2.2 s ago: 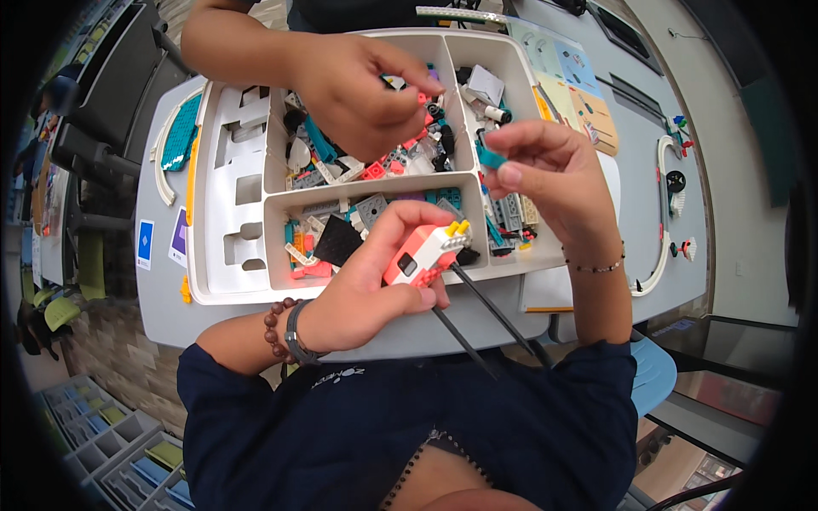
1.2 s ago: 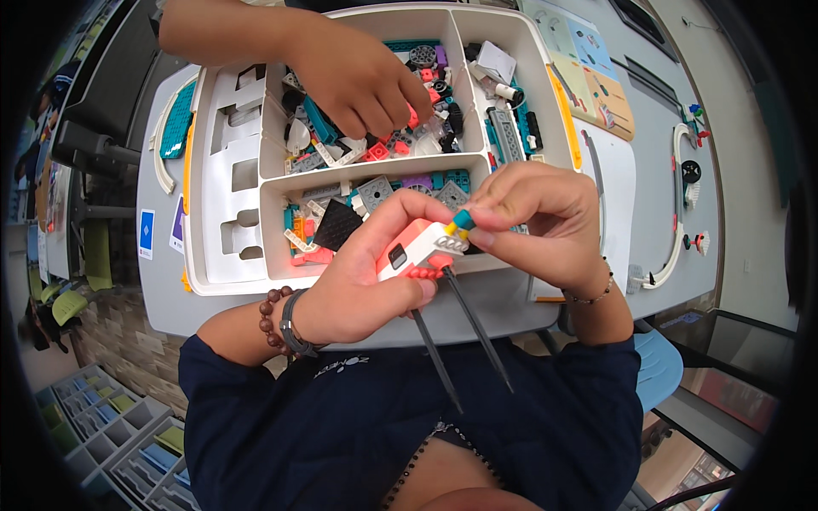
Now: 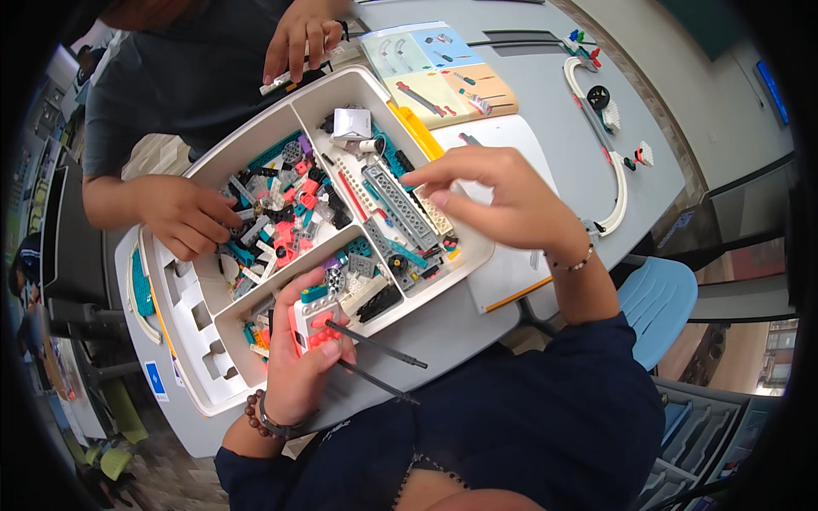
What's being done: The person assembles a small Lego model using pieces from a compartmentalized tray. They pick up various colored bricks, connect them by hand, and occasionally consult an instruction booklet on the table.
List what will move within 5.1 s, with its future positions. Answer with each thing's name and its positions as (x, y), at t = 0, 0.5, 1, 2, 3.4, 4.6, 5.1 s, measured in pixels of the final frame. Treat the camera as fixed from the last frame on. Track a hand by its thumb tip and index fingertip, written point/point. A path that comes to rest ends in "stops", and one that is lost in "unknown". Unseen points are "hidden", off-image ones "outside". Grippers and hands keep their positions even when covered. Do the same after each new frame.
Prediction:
coral and white Lego assembly with two black rods: (317, 327) (324, 338) (325, 341) (332, 363) stops
small teal Lego piece: (313, 294) (312, 308) (314, 310) (307, 330) (304, 327) (310, 329) (310, 328)
left hand: (340, 345)/(312, 269) (320, 352)/(306, 282) (324, 356)/(308, 293) (342, 365)/(317, 323) (340, 354)/(316, 325) (350, 359)/(323, 316) (349, 361)/(325, 313)
right hand: (442, 199)/(415, 182) (515, 150)/(514, 137) (518, 150)/(520, 126) (519, 153)/(519, 131) (514, 151)/(515, 130) (457, 109)/(471, 97) (447, 110)/(475, 97)

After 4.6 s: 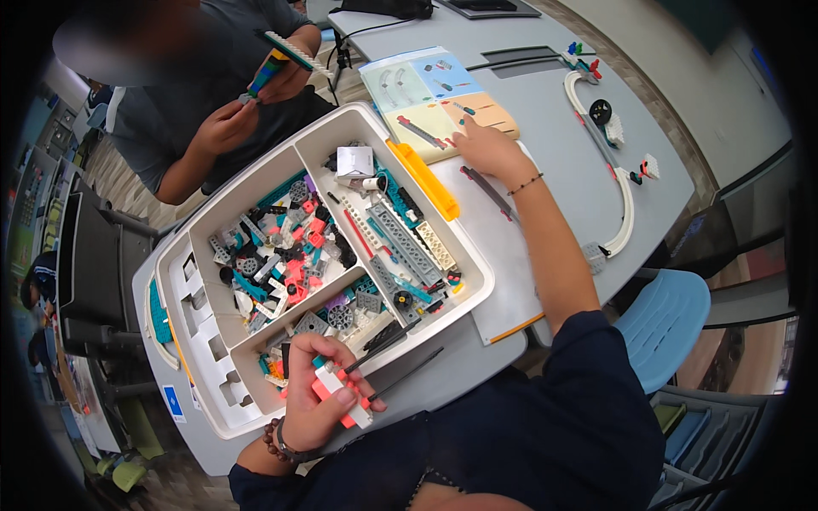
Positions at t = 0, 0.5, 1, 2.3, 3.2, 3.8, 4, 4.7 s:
right hand: (457, 139)/(472, 124) (447, 141)/(475, 125) (447, 141)/(474, 127) (448, 142)/(474, 123) (451, 143)/(475, 123) (475, 209)/(488, 175) (514, 244)/(519, 206) (616, 131)/(624, 111)

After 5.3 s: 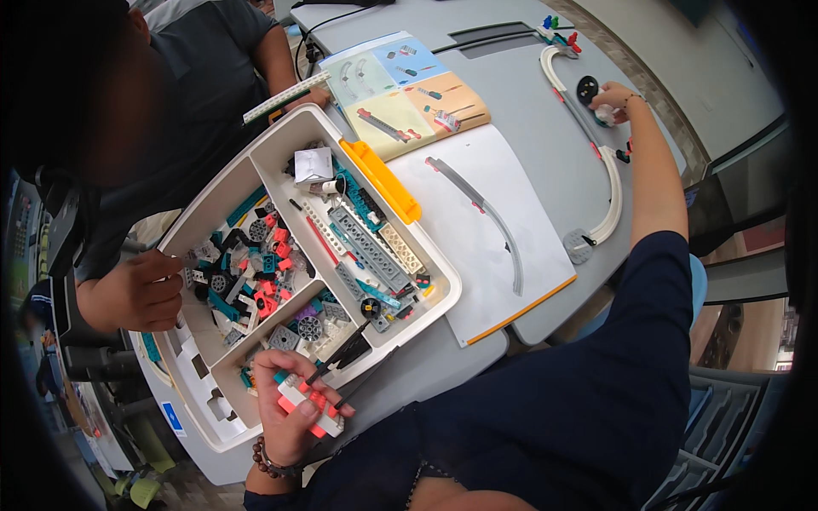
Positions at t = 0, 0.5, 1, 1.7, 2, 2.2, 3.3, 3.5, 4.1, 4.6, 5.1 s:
white Lego assembly with black wheel: (597, 101) (649, 129) (648, 139) stops
left hand: (314, 403)/(287, 363) (316, 402)/(291, 365) (323, 403)/(297, 365) (321, 412)/(296, 370) (318, 410)/(294, 366) (320, 411)/(298, 366) (326, 412)/(301, 373) (326, 413)/(302, 372) (324, 417)/(301, 371) (321, 411)/(299, 370) (327, 414)/(305, 374)
right hand: (594, 107)/(600, 91) (644, 130)/(651, 135) (643, 137)/(650, 142) (635, 198)/(637, 170) (628, 189)/(632, 165) (628, 185)/(630, 164) (627, 180)/(627, 159) (627, 180)/(626, 159) (627, 181)/(627, 161) (626, 180)/(628, 160) (529, 104)/(519, 90)

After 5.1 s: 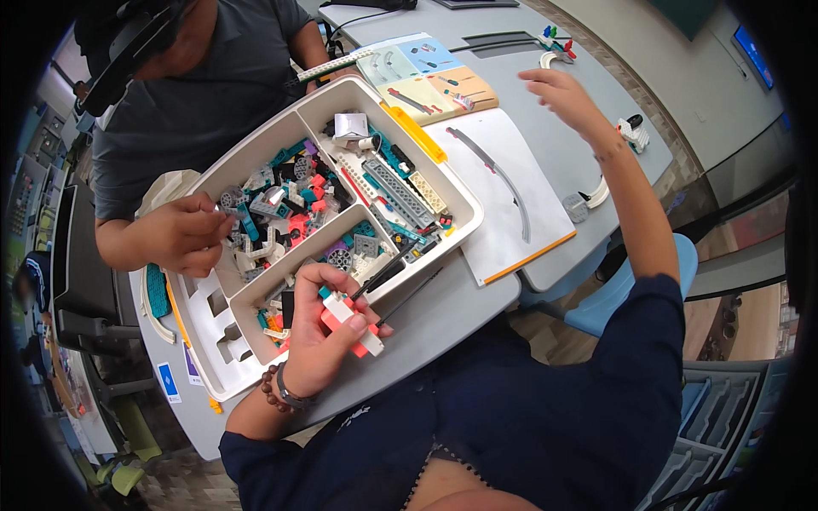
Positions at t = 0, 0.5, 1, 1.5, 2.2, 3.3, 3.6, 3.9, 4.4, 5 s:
coral and white Lego assembly with two black rods: (350, 323) (353, 328) (353, 329) (356, 327) (347, 341) (336, 346) (334, 353) (331, 352) (330, 352) (305, 366)
small teal Lego piece: (325, 293) (328, 298) (327, 298) (333, 305) (332, 325) (325, 330) (320, 338) (316, 337) (313, 335) (298, 349)
instruction booklet: (454, 119) (454, 119) (454, 119) (454, 119) (454, 117) (451, 100) (451, 100) (453, 99) (459, 107) (456, 110)
left hand: (365, 318)/(344, 281) (371, 326)/(347, 286) (369, 327)/(343, 284) (375, 330)/(351, 291) (369, 348)/(347, 308) (360, 357)/(337, 314) (357, 363)/(331, 319) (353, 362)/(325, 317) (352, 359)/(324, 315) (330, 376)/(299, 329)
right hand: (533, 86)/(524, 78) (480, 85)/(485, 90) (477, 86)/(488, 89) (478, 81)/(488, 89) (478, 80)/(487, 87) (557, 116)/(557, 103) (576, 196)/(575, 188) (548, 226)/(544, 201) (543, 223)/(535, 214) (555, 237)/(548, 229)

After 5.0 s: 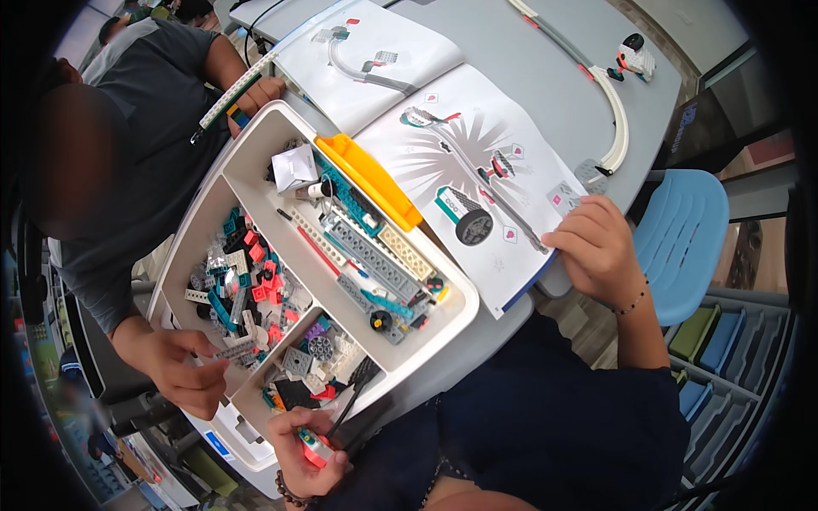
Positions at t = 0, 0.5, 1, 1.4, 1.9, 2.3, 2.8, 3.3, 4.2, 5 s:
coral and white Lego assembly with two black rods: (318, 450) (314, 457) (314, 454) (386, 453) hidden hidden hidden (479, 326) (498, 299) (496, 294)
instruction booklet: (404, 101) (407, 98) (412, 98) (414, 114) (433, 144) (431, 123) (421, 101) (412, 95) stops
left hand: (345, 452)/(302, 415) (346, 459)/(301, 427) (340, 455)/(295, 425) (403, 446)/(398, 426) (468, 255)/(459, 221) (475, 211)/(476, 210) (513, 277)/(512, 282) (524, 294)/(520, 301) (527, 283)/(515, 282) (523, 277)/(513, 270)
right hand: (571, 244)/(561, 238) (569, 242)/(563, 235) (580, 238)/(569, 226) (575, 166)/(580, 156) (564, 151)/(588, 119) (555, 145)/(574, 116) outside (332, 7)/(333, 4) (518, 198)/(495, 155) (519, 217)/(521, 172)

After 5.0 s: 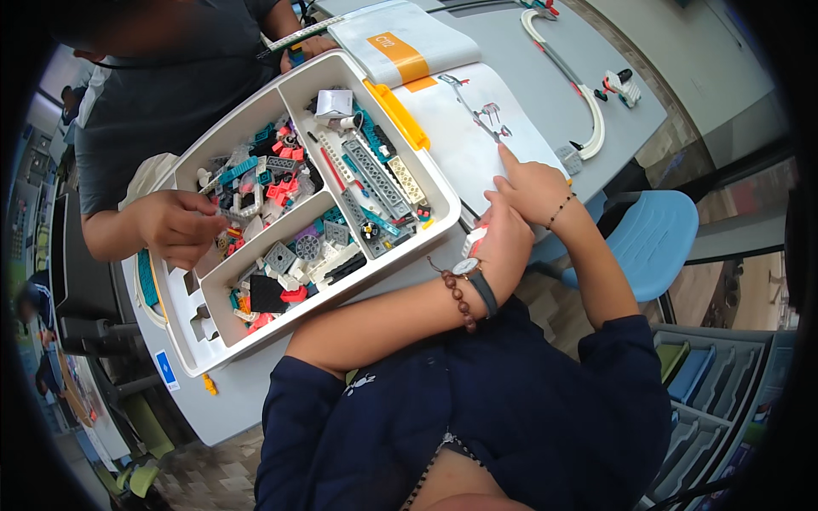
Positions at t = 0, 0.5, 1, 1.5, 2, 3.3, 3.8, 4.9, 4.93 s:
coral and white Lego assembly with two black rods: (476, 241) (470, 239) (463, 240) (462, 236) (463, 235) (303, 369) (278, 364) (305, 383) (302, 384)
small teal Lego piece: hidden hidden hidden hidden hidden (298, 363) (270, 361) (285, 374) (282, 375)
left hand: (500, 227)/(493, 222) (498, 228)/(490, 226) (497, 227)/(491, 229) (507, 217)/(505, 221) (516, 215)/(512, 219) (333, 362)/(328, 353) (298, 365)/(299, 355) (307, 382)/(309, 369) (305, 381)/(307, 366)
right hand: (503, 180)/(510, 150) (506, 153)/(494, 133) (535, 194)/(530, 170) (539, 218)/(542, 189) (532, 210)/(535, 192) outside (397, 5)/outside (448, 104)/(446, 79) (449, 100)/(445, 76)

